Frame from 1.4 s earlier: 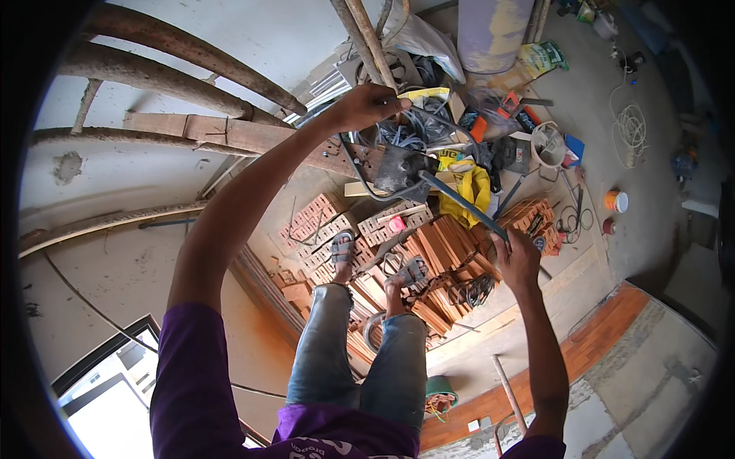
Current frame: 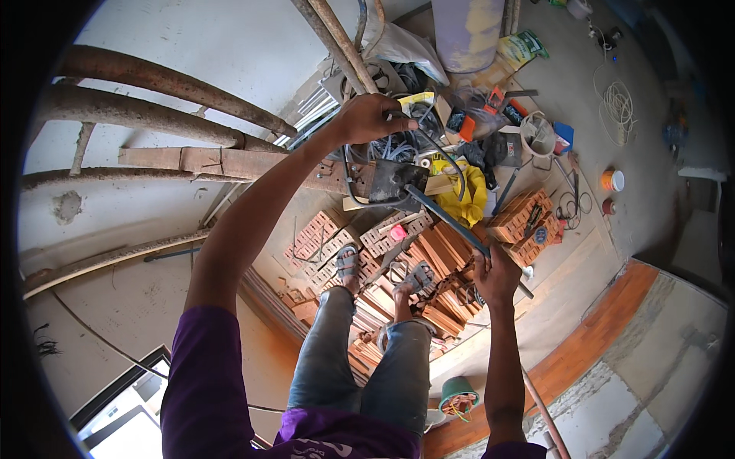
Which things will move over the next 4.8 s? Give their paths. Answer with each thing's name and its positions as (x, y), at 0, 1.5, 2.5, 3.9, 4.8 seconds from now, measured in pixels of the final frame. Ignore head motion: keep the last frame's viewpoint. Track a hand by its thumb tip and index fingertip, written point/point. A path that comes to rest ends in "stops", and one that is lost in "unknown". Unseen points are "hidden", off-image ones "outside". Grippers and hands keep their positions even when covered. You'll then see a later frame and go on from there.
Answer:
bent steel rebar: (423, 134) (426, 120) (419, 120) (423, 126) (411, 117)
blue rebar bending lever: (463, 231) (458, 227) (460, 219) (423, 230) (435, 248)
left hand: (414, 128)/(399, 119) (419, 109)/(403, 115) (413, 109)/(400, 104) (419, 122)/(408, 108) (404, 112)/(393, 119)
right hand: (477, 252)/(487, 255) (480, 256)/(491, 260) (477, 243)/(489, 242) (434, 267)/(445, 275) (469, 322)/(455, 302)

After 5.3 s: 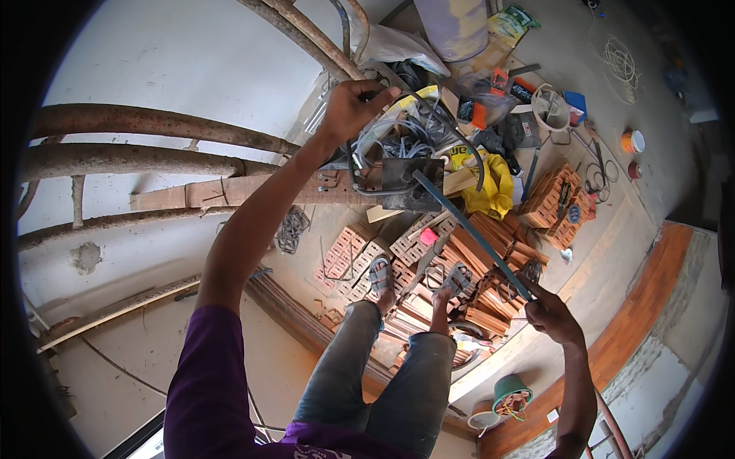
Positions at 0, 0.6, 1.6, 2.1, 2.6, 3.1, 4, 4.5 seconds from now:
bent steel rebar: (409, 94) (406, 91) (400, 93) (407, 94) (396, 91) (392, 89) (393, 86) (399, 90)
blue rebar bending lever: (473, 233) (480, 218) (474, 236) (464, 245) (478, 230) (476, 222) (458, 245) (461, 246)
left hand: (396, 94)/(390, 96) (392, 92)/(386, 95) (372, 84)/(375, 97) (375, 83)/(376, 97) (364, 88)/(365, 101) stops
right hand: (530, 307)/(519, 277) (549, 279)/(535, 255) (528, 309)/(525, 322) (505, 327)/(499, 340) (537, 295)/(536, 315) (536, 285)/(537, 302) (487, 327)/(482, 342) (495, 320)/(492, 334)

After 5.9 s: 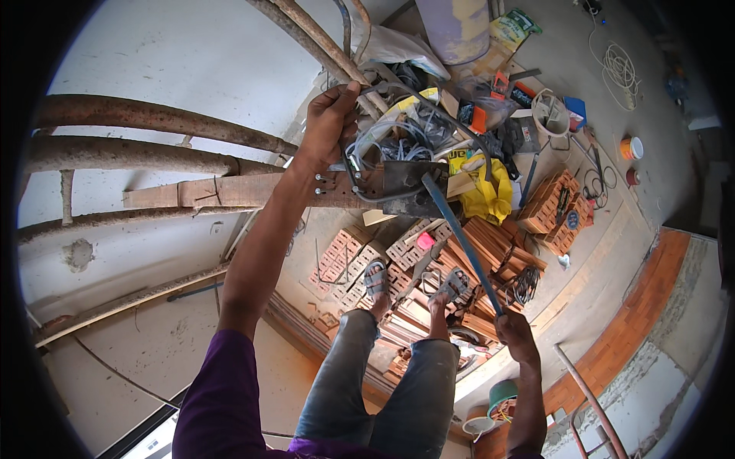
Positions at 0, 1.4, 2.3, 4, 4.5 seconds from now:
bent steel rebar: (393, 86) (398, 86) (389, 84) (415, 80) (395, 89)
blue rebar bending lever: (464, 242) (461, 251) (465, 240) (451, 258) (449, 256)
left hand: (356, 84)/(359, 94) (354, 86)/(361, 95) (350, 87)/(356, 93) (362, 80)/(373, 83) (356, 83)/(365, 91)
right hand: (502, 315)/(499, 331) (496, 327)/(491, 350) (500, 319)/(496, 337) (444, 341)/(433, 349) (471, 339)/(461, 352)

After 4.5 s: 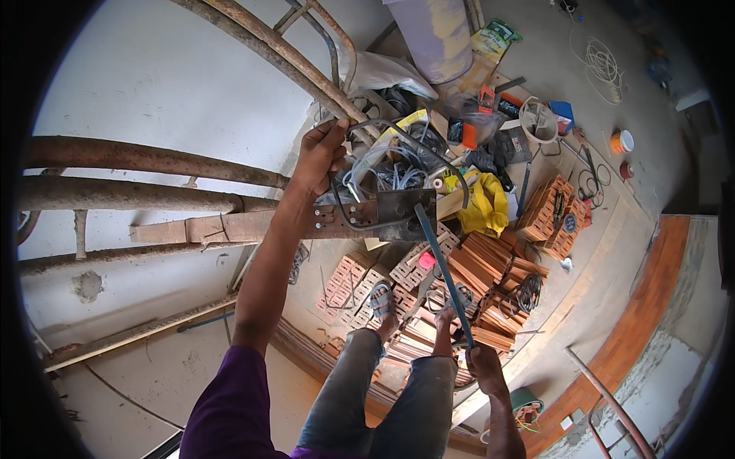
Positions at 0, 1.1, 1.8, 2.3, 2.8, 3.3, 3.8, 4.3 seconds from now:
bent steel rebar: (381, 122) (382, 119) (384, 119) (385, 125) (369, 83) (397, 113) stops
blue rebar bending lever: (447, 274) (443, 276) (434, 283) (423, 289) (494, 295) (510, 273) (475, 250) (452, 263)
left hand: (345, 120)/(354, 126) (343, 116)/(354, 121) (345, 116)/(358, 120) (349, 121)/(359, 128) (325, 91)/(334, 103) (356, 119)/(367, 130) (364, 119)/(371, 129) (362, 118)/(369, 133)
right hand: (474, 350)/(467, 363) (466, 349)/(456, 363) (439, 363)/(427, 377) (425, 366)/(414, 383) (483, 374)/(473, 386) (533, 340)/(531, 366) (528, 309)/(532, 325) (478, 334)/(479, 351)

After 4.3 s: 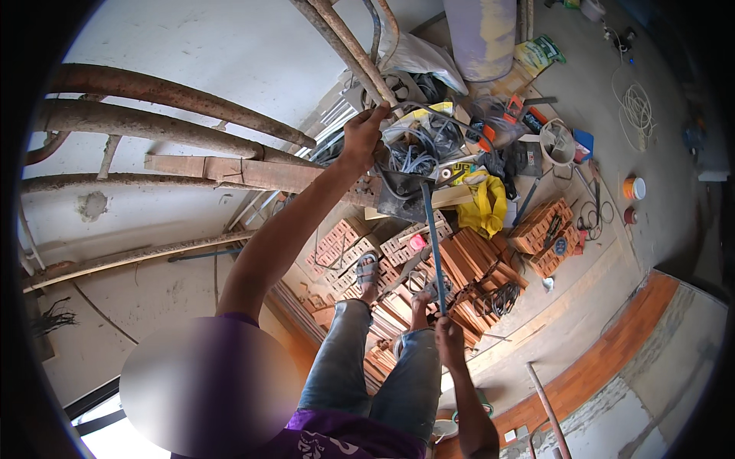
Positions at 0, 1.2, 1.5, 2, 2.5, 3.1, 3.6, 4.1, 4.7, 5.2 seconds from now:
bent steel rebar: (413, 104) (449, 110) (434, 107) (428, 111) (440, 112) (450, 115) (423, 113) (422, 111) (432, 109) (433, 111)
blue rebar bending lever: (435, 249) (429, 261) (434, 255) (413, 256) (394, 256) (399, 253) (420, 257) (432, 256) (422, 260) (413, 259)
left hand: (387, 103)/(389, 118) (424, 98)/(425, 113) (405, 100)/(408, 113) (401, 103)/(396, 123) (415, 102)/(409, 121) (418, 102)/(414, 122) (403, 105)/(402, 118) (397, 107)/(393, 125) (408, 108)/(402, 123) (406, 104)/(399, 122)
right hand: (443, 318)/(441, 334) (422, 331)/(412, 345) (446, 327)/(440, 344) (408, 324)/(402, 337) (382, 322)/(372, 335) (381, 314)/(370, 330) (430, 324)/(426, 341) (449, 323)/(447, 342) (422, 330)/(414, 344) (398, 328)/(392, 339)

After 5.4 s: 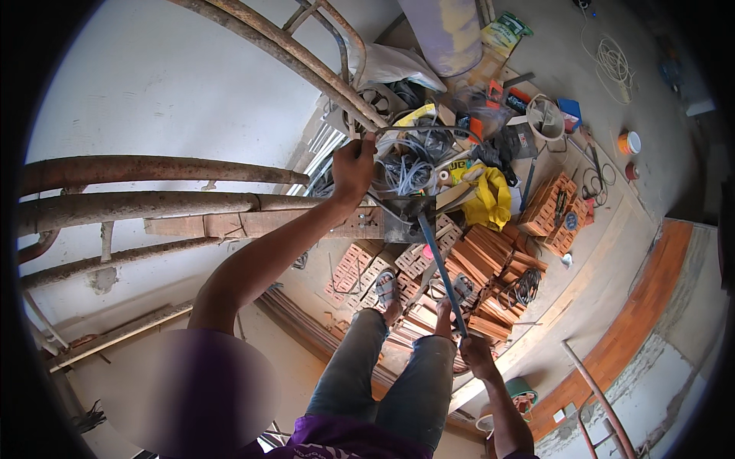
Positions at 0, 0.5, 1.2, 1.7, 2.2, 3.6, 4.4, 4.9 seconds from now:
bent steel rebar: (409, 129) (405, 132) (411, 124) (401, 124) (394, 127) (401, 121) (409, 118) (414, 118)
left hand: (371, 134)/(371, 156) (371, 140)/(367, 168) (368, 135)/(365, 167) (356, 139)/(363, 165) (352, 145)/(359, 175) (367, 124)/(358, 148) (376, 119)/(377, 145) (385, 117)/(382, 138)
right hand: (467, 340)/(466, 353) (469, 334)/(467, 348) (445, 343)/(442, 358) (489, 334)/(491, 350) (436, 347)/(432, 361) (477, 334)/(476, 347) (465, 342)/(460, 354) (428, 338)/(423, 350)

